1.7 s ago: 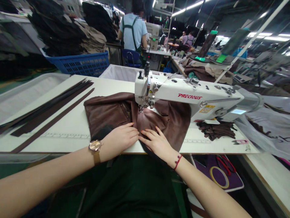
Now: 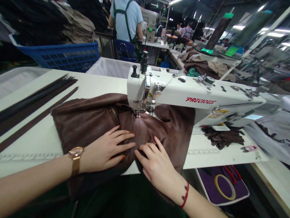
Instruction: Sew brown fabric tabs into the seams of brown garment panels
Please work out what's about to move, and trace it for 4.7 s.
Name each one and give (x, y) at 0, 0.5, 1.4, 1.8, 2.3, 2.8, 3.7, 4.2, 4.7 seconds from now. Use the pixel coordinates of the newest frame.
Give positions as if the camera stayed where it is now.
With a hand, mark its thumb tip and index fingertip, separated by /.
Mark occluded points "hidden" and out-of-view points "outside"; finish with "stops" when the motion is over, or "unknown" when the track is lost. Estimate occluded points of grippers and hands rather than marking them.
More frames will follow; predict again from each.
brown garment panel with zip pocket: (129, 130) (128, 129) (125, 125) (122, 118) (117, 111) (123, 116) (127, 121) (125, 125) (126, 125)
left hand: (123, 153)/(136, 145) (121, 156)/(134, 146) (125, 142)/(136, 133) (128, 131)/(137, 124) (132, 122)/(137, 116) unknown
right hand: (143, 164)/(135, 152) (140, 164)/(134, 150) (142, 146)/(136, 137) (143, 135)/(137, 127) (142, 123)/(137, 119) (169, 139)/(160, 128) (150, 157)/(142, 150) (145, 164)/(140, 156) (144, 167)/(139, 158)

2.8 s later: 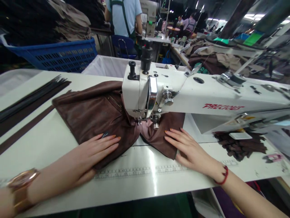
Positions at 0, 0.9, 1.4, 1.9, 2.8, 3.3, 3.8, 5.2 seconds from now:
brown garment panel with zip pocket: (122, 124) (126, 135) (124, 139) (125, 138) (125, 138) (124, 133) (123, 125) (111, 98)
right hand: (178, 151)/(166, 139) (156, 178)/(146, 170) (150, 187)/(143, 177) (149, 194)/(142, 179) outside/(142, 187) outside/(138, 186) (138, 193)/(139, 169) (140, 137)/(142, 128)

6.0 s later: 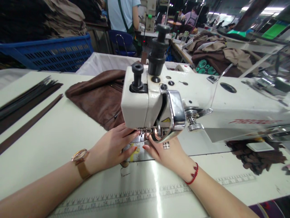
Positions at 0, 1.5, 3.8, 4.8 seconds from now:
brown garment panel with zip pocket: (108, 100) (92, 109) outside outside
small brown fabric tab: hidden hidden (262, 184) (133, 172)
left hand: (134, 145)/(141, 135) (114, 134)/(112, 138) outside/(174, 182) (123, 176)/(133, 166)
right hand: (146, 144)/(148, 139) (152, 138)/(150, 136) outside/(272, 185) (141, 177)/(138, 164)

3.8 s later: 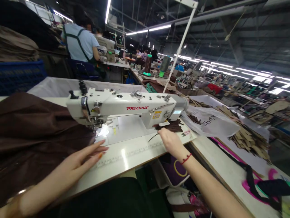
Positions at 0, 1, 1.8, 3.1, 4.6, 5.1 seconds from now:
brown garment panel with zip pocket: (34, 139) outside (36, 121) (28, 127) outside outside
small brown fabric tab: (155, 136) (80, 144) (92, 133) (94, 134) hidden hidden
left hand: (103, 153)/(106, 143) (71, 145)/(80, 142) (85, 133)/(91, 132) (85, 143)/(94, 135) (80, 165)/(84, 144) outside
right hand: (162, 136)/(158, 135) (85, 145)/(84, 139) (91, 145)/(93, 138) (94, 141)/(93, 138) (76, 136)/(59, 130) (28, 118)/(33, 120)

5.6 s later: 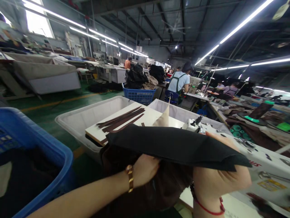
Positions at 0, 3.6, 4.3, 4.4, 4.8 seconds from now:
long brown fabric strip: (125, 125) (125, 125) (129, 139) (134, 145) (139, 149)
left hand: (161, 173)/(164, 166) (165, 184)/(167, 182) (136, 131)/(138, 128) (140, 136)/(142, 133) (146, 126)/(152, 126)
right hand: (211, 143)/(208, 136) (178, 162)/(177, 152) stops

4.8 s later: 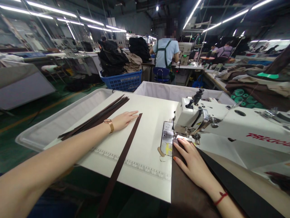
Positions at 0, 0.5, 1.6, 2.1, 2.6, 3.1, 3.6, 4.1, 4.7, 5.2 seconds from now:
brown, black and beige garment panel: (212, 185) (215, 191) (216, 188) (215, 184) (215, 183) (215, 182) (214, 180) outside outside outside
long brown fabric strip: (125, 153) (121, 159) (176, 166) (176, 164) (176, 163) (176, 163) (176, 162) (176, 201) outside outside
left hand: (131, 119)/(138, 117) (136, 127)/(136, 125) (169, 154)/(175, 151) (168, 153)/(176, 151) (169, 153)/(175, 150) (170, 150)/(176, 149) (172, 152)/(177, 148) (169, 189)/(178, 179) (166, 212)/(178, 209) (168, 211)/(178, 211)
right hand: (177, 156)/(174, 144) (176, 157)/(173, 144) (180, 160)/(176, 145) (180, 161)/(176, 145) (180, 159)/(176, 144) (180, 157)/(176, 142) (181, 156)/(176, 141) (179, 179)/(177, 154) (187, 212)/(181, 165) (187, 212)/(181, 165)

